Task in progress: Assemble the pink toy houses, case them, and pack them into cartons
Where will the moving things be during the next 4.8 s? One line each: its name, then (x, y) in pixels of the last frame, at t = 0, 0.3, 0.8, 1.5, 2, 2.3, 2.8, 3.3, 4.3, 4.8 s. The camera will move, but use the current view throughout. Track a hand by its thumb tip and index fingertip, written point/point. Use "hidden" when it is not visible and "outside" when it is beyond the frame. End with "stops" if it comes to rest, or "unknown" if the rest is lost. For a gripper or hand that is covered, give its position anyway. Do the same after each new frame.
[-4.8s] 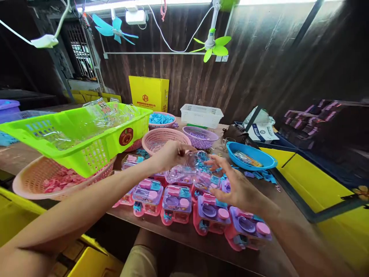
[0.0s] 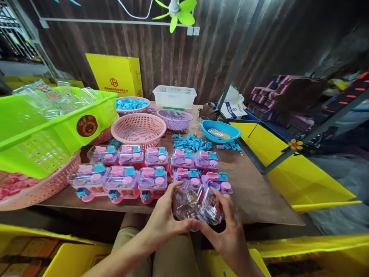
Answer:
pink toy house: (218, 187) (218, 187) (218, 187) (218, 187) (218, 187) (218, 187) (218, 187) (218, 187) (231, 189) (237, 189)
clear plastic cover: (209, 206) (223, 186) (190, 208) (185, 177) stops
clear plastic cover: (187, 202) (177, 216) (155, 230) (156, 225) (169, 211) (198, 200) (212, 191) (221, 188) (234, 184) (238, 186)
left hand: (199, 222)/(186, 184) (170, 207)/(178, 192) (148, 215)/(175, 202) (156, 217)/(167, 200) (173, 200)/(173, 195) (204, 206)/(190, 177) (224, 192)/(202, 171) (229, 214)/(218, 188) (240, 221)/(224, 185) (248, 210)/(223, 174)
right hand: (197, 217)/(209, 190) (222, 192)/(224, 183) (199, 212)/(211, 175) (188, 182)/(180, 163) (192, 193)/(189, 168) (206, 213)/(205, 201) (225, 212)/(234, 191) unknown

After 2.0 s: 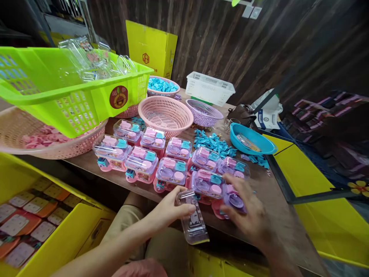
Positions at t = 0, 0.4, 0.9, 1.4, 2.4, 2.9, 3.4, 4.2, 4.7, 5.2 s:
pink toy house: (232, 202) (232, 202) (232, 202) (232, 202) (254, 210) (260, 213) (262, 214) (261, 214) (257, 209) (254, 205)
clear plastic cover: (192, 218) (224, 216) (243, 212) (250, 211) (262, 209) (265, 212) (267, 213) (264, 213) (260, 208) (256, 204)
left hand: (197, 207)/(193, 197) (240, 230)/(215, 184) (269, 223)/(231, 182) (256, 244)/(245, 207) (257, 248)/(246, 203) (268, 240)/(245, 189) (274, 247)/(246, 190) (270, 242)/(247, 192) (266, 236)/(248, 192) (266, 239)/(248, 192)
right hand: (216, 204)/(220, 175) (231, 233)/(229, 217) (255, 242)/(284, 227) unknown

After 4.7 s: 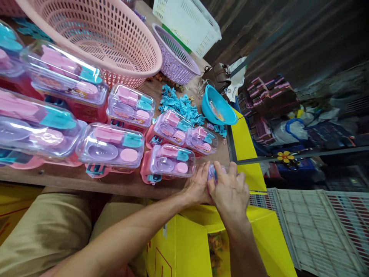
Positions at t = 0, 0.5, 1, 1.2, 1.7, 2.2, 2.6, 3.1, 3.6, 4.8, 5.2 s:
pink toy house: (213, 176) (212, 173) (213, 176) (217, 161) (230, 145) stops
pink toy house: (170, 164) (170, 164) (170, 164) (170, 164) (190, 178) (199, 190) (202, 185) (202, 185) (200, 177) (232, 173) (237, 168)
pink toy house: (111, 150) (111, 150) (111, 150) (111, 150) (111, 150) (111, 150) (111, 150) (111, 150) (111, 150) (127, 151) (136, 153)
clear plastic cover: (173, 160) (173, 160) (173, 160) (173, 160) (194, 178) (204, 189) (206, 183) (205, 183) (203, 175) (241, 170) (243, 168)
clear plastic cover: (216, 175) (213, 172) (217, 174) (225, 157) (239, 143) stops
left hand: (216, 198)/(210, 162) (216, 201)/(210, 162) (215, 206)/(211, 168) (202, 197)/(228, 174) (185, 203)/(192, 171) (209, 216)/(190, 167) (207, 207)/(193, 162) (208, 209)/(197, 165) (204, 202)/(197, 165) (127, 163)/(145, 127) (132, 162)/(136, 134)
right hand: (215, 174)/(215, 162) (213, 174)/(211, 164) (217, 178)/(225, 162) (230, 158)/(234, 146) (207, 187)/(202, 168) (207, 178)/(206, 165) (203, 177)/(206, 164) (203, 181)/(206, 164) (202, 181)/(204, 165) (237, 163)/(244, 153) (233, 145)/(237, 133)

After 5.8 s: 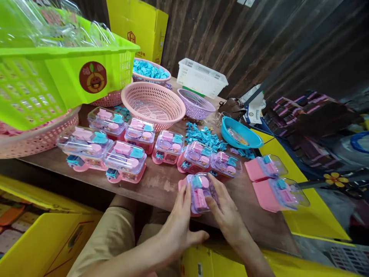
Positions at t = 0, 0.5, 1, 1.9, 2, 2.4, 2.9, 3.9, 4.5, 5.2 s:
pink toy house: (199, 193) (211, 198) (216, 199) (214, 191) (216, 200) (230, 210) (245, 162) stops
pink toy house: (224, 165) (224, 165) (224, 165) (224, 165) (224, 165) (224, 165) (215, 174) (224, 204) stops
left hand: (202, 228)/(185, 176) (219, 226)/(198, 176) (220, 223)/(201, 178) (217, 213)/(204, 179) (220, 221)/(202, 178) (230, 230)/(214, 175) (235, 183)/(235, 166) (235, 234)/(212, 179) (232, 231)/(213, 181) (228, 224)/(214, 183)
right hand: (208, 197)/(208, 177) (207, 191)/(209, 175) (207, 191)/(208, 176) (206, 191)/(204, 178) (207, 190)/(205, 176) (235, 206)/(238, 187) (258, 158)/(264, 152) (220, 191)/(221, 181) (221, 196)/(223, 181) (218, 195)/(218, 182)

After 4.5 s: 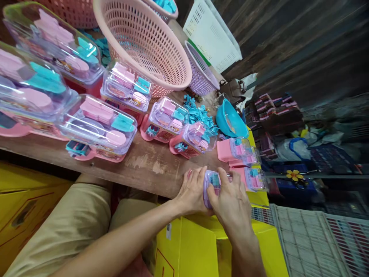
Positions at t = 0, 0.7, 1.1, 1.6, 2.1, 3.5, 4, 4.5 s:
pink toy house: (212, 188) (210, 188) (210, 188) (234, 172) stops
pink toy house: (193, 141) (193, 141) (193, 141) (197, 148) (198, 168) (202, 187) (202, 179) (201, 183)
left hand: (214, 212)/(207, 167) (213, 207)/(207, 169) (213, 212)/(206, 168) (197, 145)/(212, 125) (199, 196)/(198, 150) (204, 211)/(194, 166) (200, 198)/(194, 165) (204, 209)/(194, 165)
right hand: (214, 184)/(218, 169) (212, 183)/(213, 170) (210, 182)/(216, 167) (238, 163)/(245, 154) (220, 166)/(215, 152) (201, 181)/(204, 167) (198, 181)/(200, 170) (199, 179)/(200, 168)

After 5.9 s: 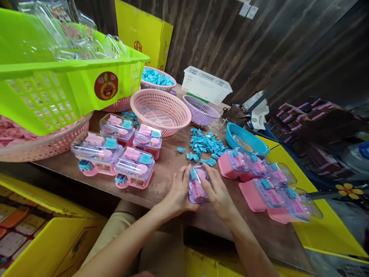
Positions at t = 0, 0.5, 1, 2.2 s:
pink toy house: (198, 185) (211, 208) (209, 208) (206, 202)
left hand: (201, 211)/(191, 165) (223, 241)/(199, 184) (222, 240)/(200, 184) (218, 231)/(203, 187)
right hand: (203, 179)/(201, 166) (209, 200)/(209, 185) (206, 199)/(207, 185) (206, 200)/(204, 189)

